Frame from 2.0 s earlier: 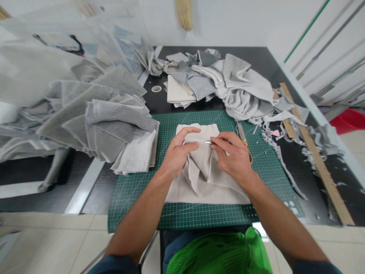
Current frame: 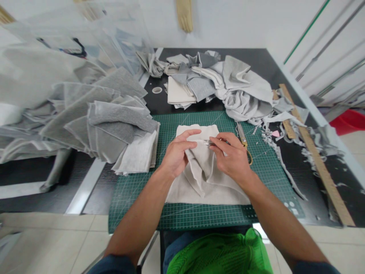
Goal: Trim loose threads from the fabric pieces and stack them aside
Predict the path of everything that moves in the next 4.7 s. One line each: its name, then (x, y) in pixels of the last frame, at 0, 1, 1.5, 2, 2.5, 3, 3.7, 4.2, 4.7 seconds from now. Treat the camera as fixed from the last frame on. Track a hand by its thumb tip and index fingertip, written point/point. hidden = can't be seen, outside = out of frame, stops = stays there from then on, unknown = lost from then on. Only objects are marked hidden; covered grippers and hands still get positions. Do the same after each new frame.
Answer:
small metal thread snips: (213, 144) (214, 144) (214, 144) (222, 138) (225, 145) (218, 142) (215, 143) (235, 138) (226, 148)
left hand: (199, 145)/(200, 132) (202, 146)/(203, 131) (204, 147)/(204, 131) (204, 145)/(203, 131) (202, 152)/(200, 139) (200, 143)/(199, 135) (202, 145)/(202, 134) (199, 143)/(198, 134) (195, 144)/(195, 143)
right hand: (213, 146)/(208, 141) (214, 146)/(208, 141) (214, 145)/(208, 143) (216, 142)/(216, 136) (215, 144)/(215, 145) (215, 145)/(213, 137) (213, 145)/(211, 141) (220, 138)/(225, 128) (215, 146)/(211, 147)

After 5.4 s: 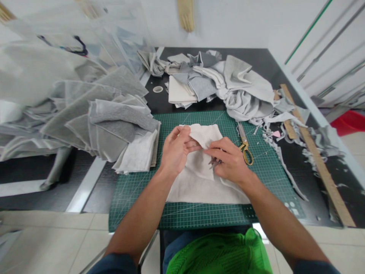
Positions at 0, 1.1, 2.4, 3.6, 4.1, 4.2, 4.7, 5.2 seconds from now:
small metal thread snips: (215, 161) (217, 148) (224, 145) (231, 144) (237, 147) (237, 146) (231, 146) (229, 153)
left hand: (193, 129)/(187, 135) (202, 139)/(200, 137) (200, 163)/(208, 132) (197, 153)/(194, 147) (197, 137)/(192, 138) (200, 137)/(195, 135) (205, 141)/(203, 135) (192, 134)/(193, 135)
right hand: (216, 158)/(203, 156) (211, 150)/(208, 142) (214, 148)/(203, 137) (216, 152)/(223, 150) (221, 148)/(230, 157) (223, 144)/(231, 156) (215, 153)/(210, 141) (221, 139)/(216, 146)

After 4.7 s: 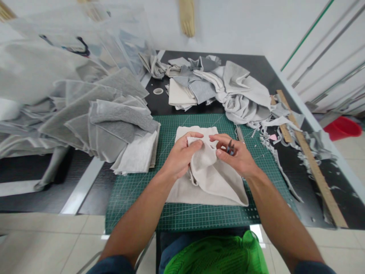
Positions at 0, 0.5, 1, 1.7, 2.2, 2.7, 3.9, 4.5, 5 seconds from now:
cream fabric piece: (206, 170) (206, 170) (205, 175) (204, 179) (209, 169) (208, 172) (207, 167) stops
small metal thread snips: (230, 148) (229, 154) (208, 157) (207, 160) (255, 176) (224, 149) (223, 142) (209, 142) (211, 142)
left hand: (205, 143)/(203, 137) (193, 136)/(193, 137) (194, 137)/(194, 137) (186, 136)/(188, 135) (182, 131)/(180, 130) (192, 134)/(191, 135) (197, 137)/(195, 134) (198, 139)/(195, 134) (199, 141)/(195, 135)
right hand: (215, 154)/(210, 143) (221, 141)/(216, 148) (204, 162)/(196, 154) (201, 170)/(201, 165) (243, 184)/(252, 185) (212, 139)/(203, 142) (219, 142)/(211, 129) (207, 147)/(205, 137) (209, 145)/(207, 138)

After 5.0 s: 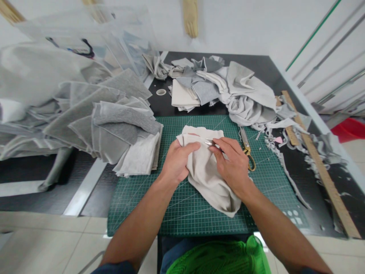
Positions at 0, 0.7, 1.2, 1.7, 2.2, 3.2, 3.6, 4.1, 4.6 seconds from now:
small metal thread snips: (216, 145) (218, 150) (235, 145) (222, 144) (221, 144) stops
left hand: (203, 144)/(199, 138) (213, 153)/(211, 145) (201, 141)/(200, 135) (208, 142)/(209, 141) (209, 144)/(211, 142) (208, 144)/(210, 142) (207, 144)/(208, 142) (210, 146)/(213, 143) (212, 147)/(215, 146)
right hand: (213, 149)/(211, 141) (210, 151)/(210, 149) (226, 143)/(224, 144) (220, 148)/(215, 137) (221, 147)/(215, 138) (222, 147)/(216, 139) (222, 147)/(214, 142) stops

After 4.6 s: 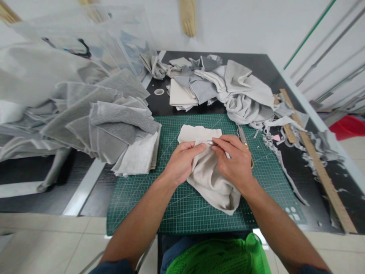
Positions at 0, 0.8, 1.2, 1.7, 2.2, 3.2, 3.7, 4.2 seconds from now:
left hand: (209, 145)/(212, 144) (205, 143)/(206, 140) (206, 142)/(208, 142) (207, 142)/(207, 144) (208, 144)/(212, 145) (205, 144)/(205, 143) (207, 145)/(205, 148) (207, 144)/(208, 148)

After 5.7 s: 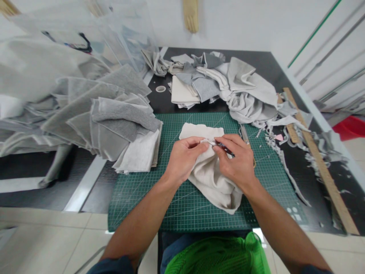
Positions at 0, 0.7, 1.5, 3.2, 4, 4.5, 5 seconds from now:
small metal thread snips: (221, 146) (215, 145) (215, 147) (254, 136) (243, 138) (230, 146) (249, 134)
left hand: (212, 145)/(211, 143) (215, 149)/(215, 146) (215, 153)/(213, 151) (214, 153)/(209, 144) (212, 149)/(204, 137) (215, 153)/(207, 137) (207, 147)/(204, 135)
right hand: (218, 147)/(214, 140) (218, 147)/(210, 143) (217, 150)/(210, 145) (240, 129)/(232, 137) (227, 134)/(225, 144) (213, 146)/(213, 149) (239, 129)/(241, 121)

